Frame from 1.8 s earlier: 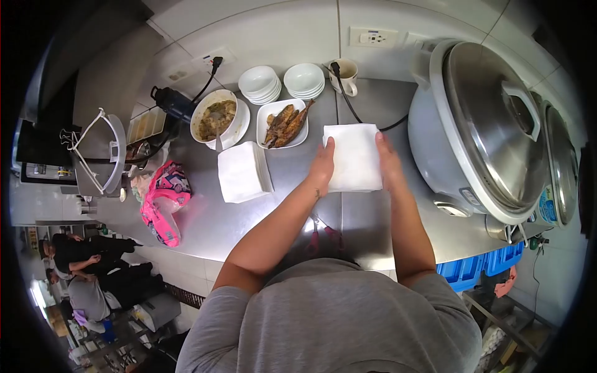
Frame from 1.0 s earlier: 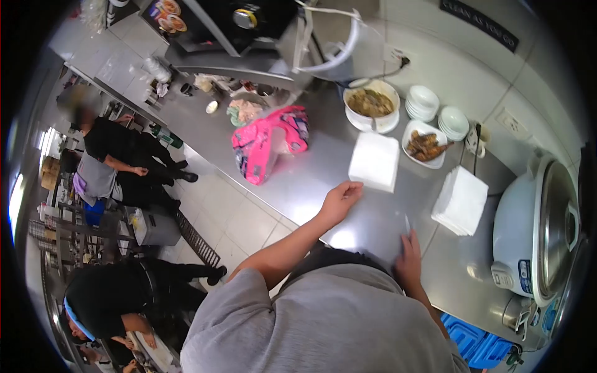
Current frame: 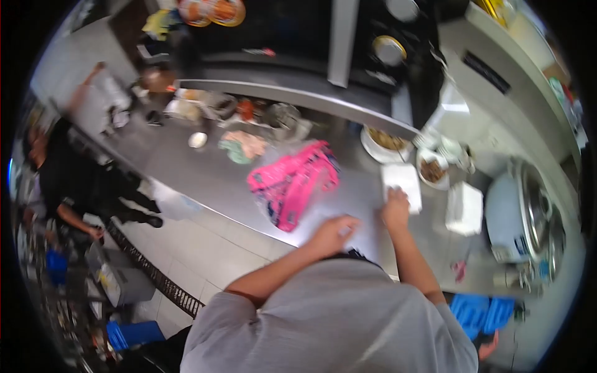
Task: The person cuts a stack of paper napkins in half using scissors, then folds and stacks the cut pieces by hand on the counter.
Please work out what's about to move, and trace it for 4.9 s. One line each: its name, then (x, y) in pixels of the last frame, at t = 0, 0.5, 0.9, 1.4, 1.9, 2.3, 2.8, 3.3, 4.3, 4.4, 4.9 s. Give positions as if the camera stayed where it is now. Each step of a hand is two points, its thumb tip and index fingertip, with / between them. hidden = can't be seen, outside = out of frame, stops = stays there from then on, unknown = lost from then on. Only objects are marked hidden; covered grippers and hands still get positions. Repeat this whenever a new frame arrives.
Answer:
stack of folded white napkins: (401, 186) (402, 192) (403, 192) (403, 192) (403, 192) (384, 192) stops
white paper napkin: hidden (403, 190) (405, 190) (399, 224) (399, 243) (438, 252) stops
white paper napkin: hidden hidden hidden hidden hidden hidden (390, 187) (424, 208) (427, 236) (423, 236) (417, 234)
left hand: (353, 231)/(358, 225) (346, 227)/(350, 220) (356, 225)/(360, 219) (384, 235)/(386, 200) (389, 228)/(402, 215) (387, 210)/(386, 193) (389, 190)/(383, 192) (414, 186)/(416, 189) (422, 248)/(419, 250) (419, 247)/(417, 246) (406, 246)/(407, 238)
right hand: (387, 205)/(392, 190) (400, 200)/(401, 201) (407, 194)/(406, 194) (427, 226)/(424, 226) (405, 253)/(413, 239) (411, 272)/(419, 252) unknown

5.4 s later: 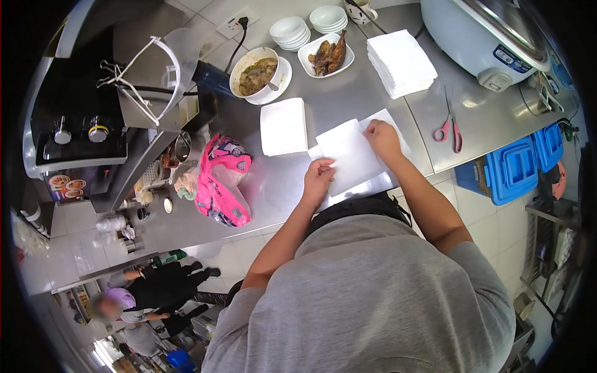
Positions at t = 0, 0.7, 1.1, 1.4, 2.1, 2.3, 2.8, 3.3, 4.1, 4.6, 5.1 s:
white paper napkin: (343, 149) (339, 138) (318, 138) (322, 134) (320, 137) (320, 138) (318, 139) (327, 165) (349, 172) stops
left hand: (334, 171)/(332, 163) (333, 172)/(326, 155) (337, 175)/(312, 124) (342, 180)/(318, 125) (341, 182)/(323, 129) (342, 182)/(322, 130) (341, 183)/(321, 131) (324, 151)/(336, 147) (320, 164)/(314, 163) (317, 165)/(312, 169) (316, 163)/(310, 167)
right hand: (364, 133)/(370, 133) (354, 115)/(359, 112) (325, 151)/(329, 136) (327, 149)/(330, 143) (331, 153)/(331, 149) (334, 152)/(334, 148) (334, 152)/(333, 149) (349, 153)/(346, 154) (389, 147)/(392, 135) (386, 144)/(389, 135) (386, 136)/(392, 133)

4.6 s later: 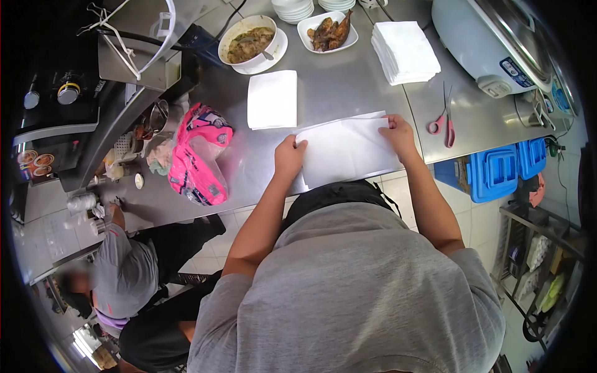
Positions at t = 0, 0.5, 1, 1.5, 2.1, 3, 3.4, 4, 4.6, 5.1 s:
stack of folded white napkins: (272, 100) (272, 100) (272, 100) (272, 100) (267, 93) (253, 103) (249, 112) (236, 119) stops
white paper napkin: (345, 150) (345, 150) (345, 150) (344, 136) stops
white paper napkin: hidden hidden hidden hidden (259, 89) (245, 99) (246, 110) (234, 118) (235, 119) (241, 124)
left hand: (305, 143)/(299, 147) (304, 140)/(297, 145) (303, 140)/(296, 142) (283, 126)/(278, 112) (257, 117)/(256, 104) (229, 119)/(228, 115) (248, 119)/(255, 112) (252, 120)/(243, 122) (237, 120)/(236, 126) (218, 131)/(232, 119)
right hand: (381, 129)/(384, 120) (381, 121)/(387, 119) (381, 121)/(388, 115) (336, 158)/(334, 131) stops

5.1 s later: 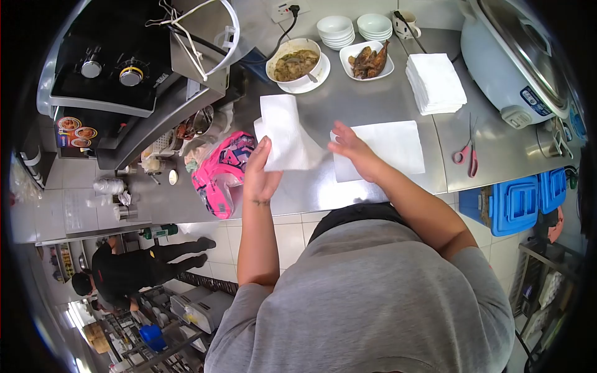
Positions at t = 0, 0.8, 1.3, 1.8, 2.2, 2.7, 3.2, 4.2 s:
white paper napkin: (288, 136) (360, 153) (374, 153) stops
white paper napkin: hidden hidden hidden hidden hidden (276, 131) (281, 130) (314, 160)
left hand: (266, 139)/(279, 131) (328, 165)/(329, 159) (340, 165)/(340, 145) (340, 162)/(337, 140) (342, 163)/(338, 140) (287, 151)/(282, 141) (287, 138)/(285, 136) (245, 128)/(256, 121)
right hand: (330, 143)/(336, 125) (403, 148)/(399, 138) (413, 147)/(419, 134) (414, 145)/(421, 133) (403, 138)/(411, 119) unknown

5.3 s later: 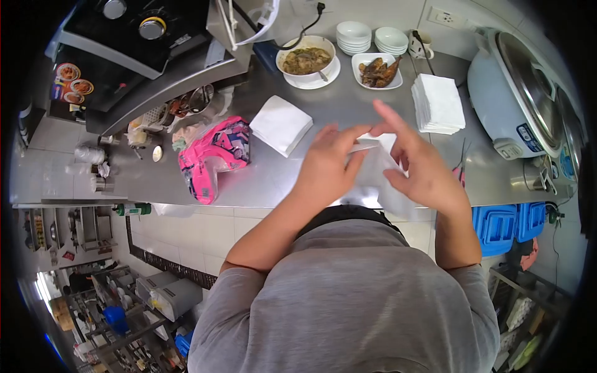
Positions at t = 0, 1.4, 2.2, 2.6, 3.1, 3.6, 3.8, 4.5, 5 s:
white paper napkin: (375, 171) (377, 156) stops
white paper napkin: hidden hidden hidden hidden (283, 122) (284, 120) (287, 119) (293, 129) (323, 149)
left hand: (363, 155)/(366, 130) (333, 142)/(330, 143) (353, 152)/(349, 132) (350, 157)/(341, 132) (288, 128)/(285, 126) (280, 129)/(282, 128) (265, 122)/(268, 123) (254, 135)/(267, 120) (255, 131)/(251, 120)
right hand: (392, 168)/(377, 108) (411, 149)/(414, 152) (382, 145)/(385, 135) (370, 159)/(382, 135) unknown

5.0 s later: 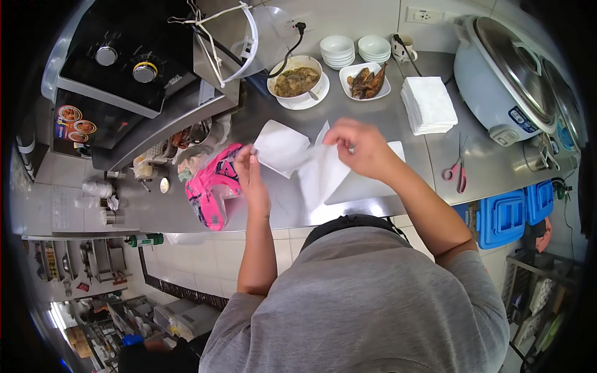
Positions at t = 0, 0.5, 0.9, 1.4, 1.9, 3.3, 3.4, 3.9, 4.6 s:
white paper napkin: (318, 168) (348, 182) (353, 181) (365, 181) (365, 174) stops
white paper napkin: hidden hidden hidden hidden hidden (280, 144) (280, 144) (290, 138) (311, 165)
left hand: (254, 158)/(249, 147) (346, 157)/(348, 148) (332, 181)/(332, 174) (312, 187)/(305, 185) (326, 167)/(322, 171) (291, 155)/(287, 154) (289, 154)/(285, 154) (269, 140)/(271, 142) (263, 153)/(265, 147)
right hand: (341, 149)/(331, 143) (369, 161)/(364, 139) (418, 164)/(418, 151) (418, 172)/(416, 167) (399, 161)/(403, 166) (353, 192)/(352, 167) (353, 192)/(352, 167) (351, 169)/(354, 139) (346, 155)/(339, 126)

